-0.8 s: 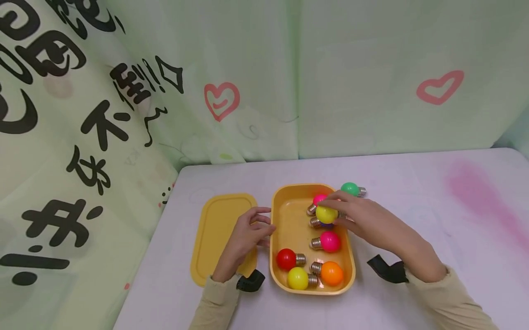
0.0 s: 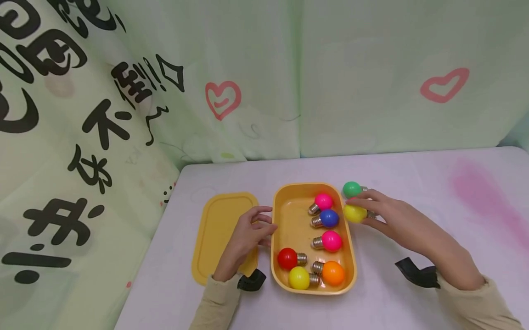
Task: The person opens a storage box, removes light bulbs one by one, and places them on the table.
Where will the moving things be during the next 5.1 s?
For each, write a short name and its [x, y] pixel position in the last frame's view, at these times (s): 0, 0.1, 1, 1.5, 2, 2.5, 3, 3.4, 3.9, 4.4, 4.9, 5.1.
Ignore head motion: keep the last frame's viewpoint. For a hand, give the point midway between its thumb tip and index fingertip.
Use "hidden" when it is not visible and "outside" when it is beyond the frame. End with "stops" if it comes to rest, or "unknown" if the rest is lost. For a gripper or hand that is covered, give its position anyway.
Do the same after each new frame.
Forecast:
yellow light bulb: [357, 213] [359, 214] [363, 226] stops
right hand: [358, 216] [360, 217] [364, 228] [364, 228] [363, 224] [359, 223] [343, 220] [324, 223] [306, 234] [294, 244] [289, 250] [288, 253]

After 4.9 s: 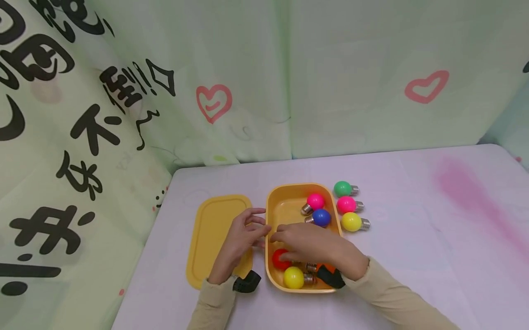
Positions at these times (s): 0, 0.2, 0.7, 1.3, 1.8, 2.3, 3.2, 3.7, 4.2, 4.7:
red light bulb: [283, 259] [282, 259] [281, 256] [290, 245] [307, 237] [324, 232] [349, 229] [358, 232] [361, 238] [362, 239]
right hand: [283, 250] [283, 253] [284, 257] [290, 247] [309, 239] [325, 235] [348, 231] [356, 233] [358, 242] [359, 245]

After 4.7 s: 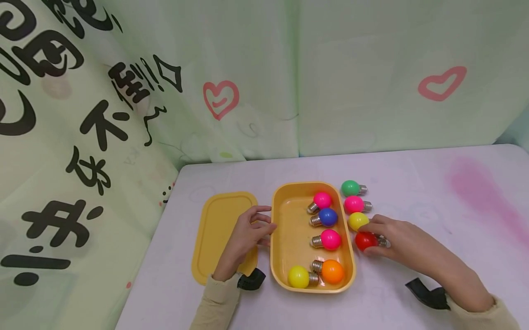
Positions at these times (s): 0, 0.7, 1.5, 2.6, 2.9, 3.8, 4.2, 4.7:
right hand: [366, 247] [365, 248] [364, 244] [322, 239] [318, 244] [300, 261] [297, 269] [297, 277]

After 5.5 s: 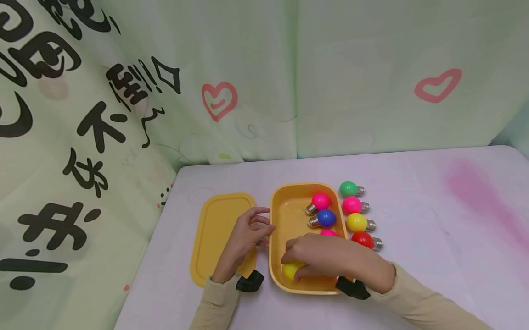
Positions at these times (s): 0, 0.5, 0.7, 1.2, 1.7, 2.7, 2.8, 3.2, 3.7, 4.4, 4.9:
yellow light bulb: [294, 270] [301, 260] [307, 257] [327, 251] [349, 248] [371, 256] [371, 257] [372, 263] stops
right hand: [295, 273] [304, 264] [310, 260] [328, 255] [348, 253] [365, 263] [365, 264] [366, 268] [365, 271] [365, 266] [357, 248]

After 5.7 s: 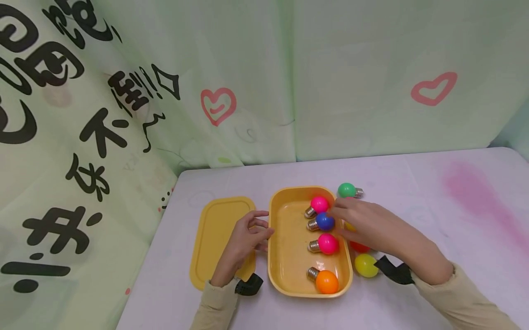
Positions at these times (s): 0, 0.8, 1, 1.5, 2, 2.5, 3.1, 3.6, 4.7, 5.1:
pink light bulb: [317, 205] [317, 205] [317, 205] [315, 207] [315, 208] [313, 209] [314, 210] [317, 206] [330, 194] [347, 190]
right hand: [339, 228] [322, 217] [320, 215] [317, 209] [317, 208] [318, 209] [319, 211] [319, 208] [334, 201] [351, 198]

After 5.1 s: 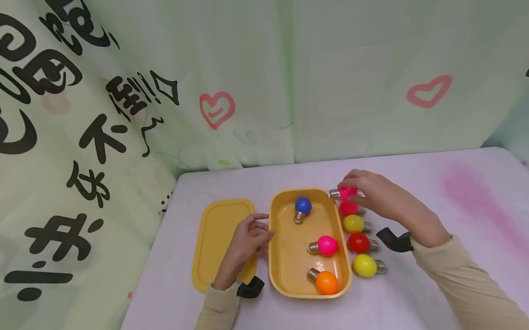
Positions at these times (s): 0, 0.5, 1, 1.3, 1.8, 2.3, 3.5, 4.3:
pink light bulb: [345, 192] [371, 194] [381, 195] stops
right hand: [349, 200] [372, 201] [381, 199] [381, 200] [379, 200] [367, 200] [330, 232] [323, 248]

